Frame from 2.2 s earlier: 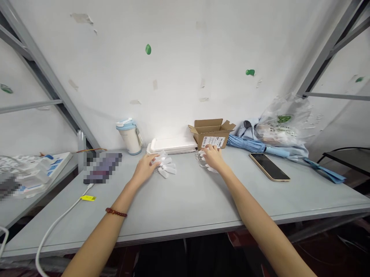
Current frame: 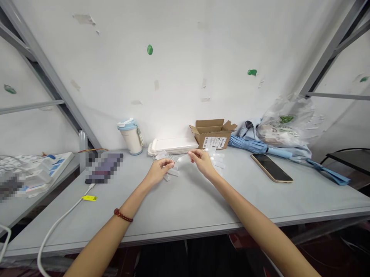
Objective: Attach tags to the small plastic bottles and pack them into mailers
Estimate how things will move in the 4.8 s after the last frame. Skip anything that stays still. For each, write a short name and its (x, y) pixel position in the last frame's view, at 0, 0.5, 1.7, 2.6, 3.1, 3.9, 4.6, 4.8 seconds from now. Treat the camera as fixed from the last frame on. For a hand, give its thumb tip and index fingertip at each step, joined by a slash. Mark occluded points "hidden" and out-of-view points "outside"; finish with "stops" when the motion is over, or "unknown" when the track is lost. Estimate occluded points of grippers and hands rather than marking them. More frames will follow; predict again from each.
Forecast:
small white-tipped applicator: (171, 164) (171, 163) (170, 167) (171, 165) (158, 161) (158, 161) (170, 163) (171, 165)
small clear plastic bottle: hidden hidden hidden hidden hidden (200, 153) (184, 157) (185, 157)
left hand: (175, 163)/(174, 165) (175, 163)/(174, 166) (174, 168)/(174, 170) (175, 163)/(174, 167) (163, 160)/(162, 163) (162, 159)/(159, 166) (173, 162)/(175, 166) (174, 163)/(174, 171)
right hand: (189, 152)/(188, 156) (189, 152)/(188, 157) (184, 160)/(185, 162) (186, 154)/(187, 158) (201, 155)/(198, 156) (203, 153)/(197, 150) (187, 158)/(185, 156) (188, 157)/(185, 155)

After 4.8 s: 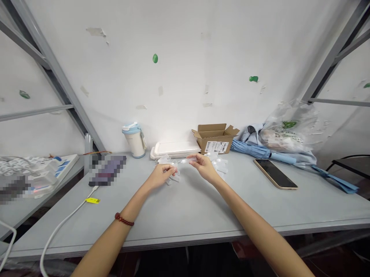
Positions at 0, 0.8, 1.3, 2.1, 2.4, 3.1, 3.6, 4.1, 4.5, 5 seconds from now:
small white-tipped applicator: (173, 168) (173, 169) (173, 169) (173, 170) (172, 171) (169, 169) (166, 168) (159, 168) (168, 172) (159, 165)
small clear plastic bottle: (187, 161) (184, 164) (184, 164) (182, 168) (180, 170) (179, 169) (176, 168) (181, 168) (176, 172) hidden
left hand: (177, 167)/(176, 175) (178, 167)/(178, 172) (177, 167)/(178, 171) (178, 169)/(174, 176) (177, 172)/(174, 177) (174, 169)/(172, 174) (172, 169)/(168, 174) (164, 162)/(161, 169) (173, 172)/(170, 177) (163, 161)/(162, 166)
right hand: (190, 162)/(187, 159) (188, 164)/(185, 161) (188, 164)/(185, 162) (186, 170)/(179, 168) (184, 172)/(176, 170) (183, 171)/(176, 169) (182, 170)/(174, 168) (187, 169)/(179, 167) (180, 174)/(174, 171) (206, 159)/(202, 157)

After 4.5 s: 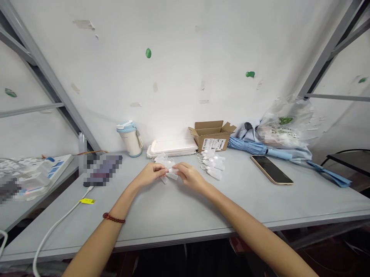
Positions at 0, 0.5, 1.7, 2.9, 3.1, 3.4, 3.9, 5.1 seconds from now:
small white-tipped applicator: (164, 170) (155, 163) (152, 162) (171, 166) (171, 166) (171, 167) (172, 172) (154, 165)
small clear plastic bottle: hidden hidden (204, 158) (182, 165) (183, 165) (182, 165) (183, 170) (179, 168)
left hand: (169, 170)/(167, 176) (159, 160)/(158, 164) (156, 158)/(158, 162) (175, 166)/(175, 169) (175, 166)/(175, 169) (175, 166)/(175, 169) (176, 172)/(178, 176) (159, 161)/(162, 160)
right hand: (177, 172)/(170, 169) (203, 157)/(199, 154) (206, 160)/(203, 157) (184, 161)/(185, 168) (184, 161)/(185, 168) (183, 161)/(185, 170) (183, 166)/(183, 174) (214, 155)/(209, 150)

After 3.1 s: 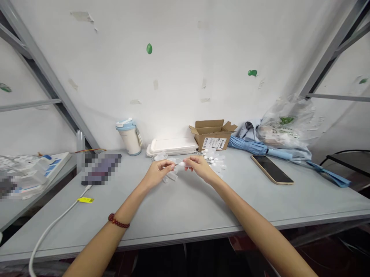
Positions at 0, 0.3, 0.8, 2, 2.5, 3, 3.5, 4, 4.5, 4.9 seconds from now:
small white-tipped applicator: (172, 165) (172, 166) (172, 171) (154, 164) (154, 165) (155, 164) (158, 164) (164, 166) (168, 165) (168, 165)
small clear plastic bottle: hidden hidden hidden hidden (209, 156) (208, 154) (190, 153) (181, 161) stops
left hand: (175, 165)/(175, 168) (175, 165)/(175, 168) (176, 171)/(178, 175) (159, 160)/(162, 158) (160, 160)/(163, 159) (161, 161)/(163, 160) (166, 161)/(168, 159) (172, 163)/(173, 166) stops
right hand: (185, 160)/(186, 168) (184, 160)/(185, 169) (183, 165)/(184, 173) (215, 155)/(209, 149) (207, 158)/(208, 153) (210, 159)/(207, 155) (194, 156)/(192, 154) (186, 158)/(188, 167) stops

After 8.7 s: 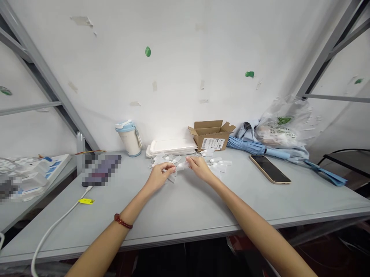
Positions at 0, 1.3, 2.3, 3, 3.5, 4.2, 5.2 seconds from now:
small white-tipped applicator: (170, 168) (153, 158) (170, 170) (171, 167) (172, 166) (171, 166) (171, 170)
small clear plastic bottle: hidden (206, 153) (184, 161) (184, 162) (184, 161) (184, 161) (181, 167)
left hand: (176, 168)/(177, 171) (157, 161)/(156, 153) (175, 169)/(177, 173) (176, 166)/(176, 169) (176, 165)/(176, 169) (177, 165)/(176, 169) (177, 171)/(175, 175)
right hand: (187, 157)/(192, 168) (212, 154)/(208, 150) (189, 154)/(190, 157) (188, 154)/(190, 158) (188, 154)/(190, 158) (188, 154)/(190, 158) (185, 162)/(187, 165)

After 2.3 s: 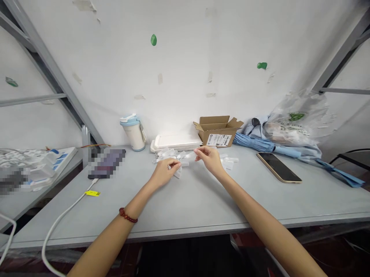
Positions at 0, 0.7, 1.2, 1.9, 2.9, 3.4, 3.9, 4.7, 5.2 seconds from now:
small white-tipped applicator: (175, 165) (176, 162) (177, 161) (176, 160) (176, 165) (175, 162) (170, 160) (162, 162) (162, 159)
small clear plastic bottle: (190, 155) (190, 157) (190, 156) (190, 156) (187, 162) (186, 160) (184, 162) stops
small clear plastic bottle: hidden hidden hidden hidden hidden hidden hidden (210, 154) (201, 150)
left hand: (180, 164)/(182, 168) (182, 161)/(181, 164) (181, 160)/(181, 164) (182, 160)/(181, 164) (182, 166)/(179, 170) (179, 160)/(181, 165) (175, 160)/(175, 164) (167, 159)/(165, 166) (169, 159)/(168, 159)
right hand: (195, 149)/(195, 153) (194, 149)/(195, 154) (194, 149)/(195, 153) (194, 149)/(195, 153) (190, 157)/(192, 161) (191, 154)/(192, 158) (202, 148)/(201, 151) (207, 154)/(206, 156) (201, 152)/(198, 153)

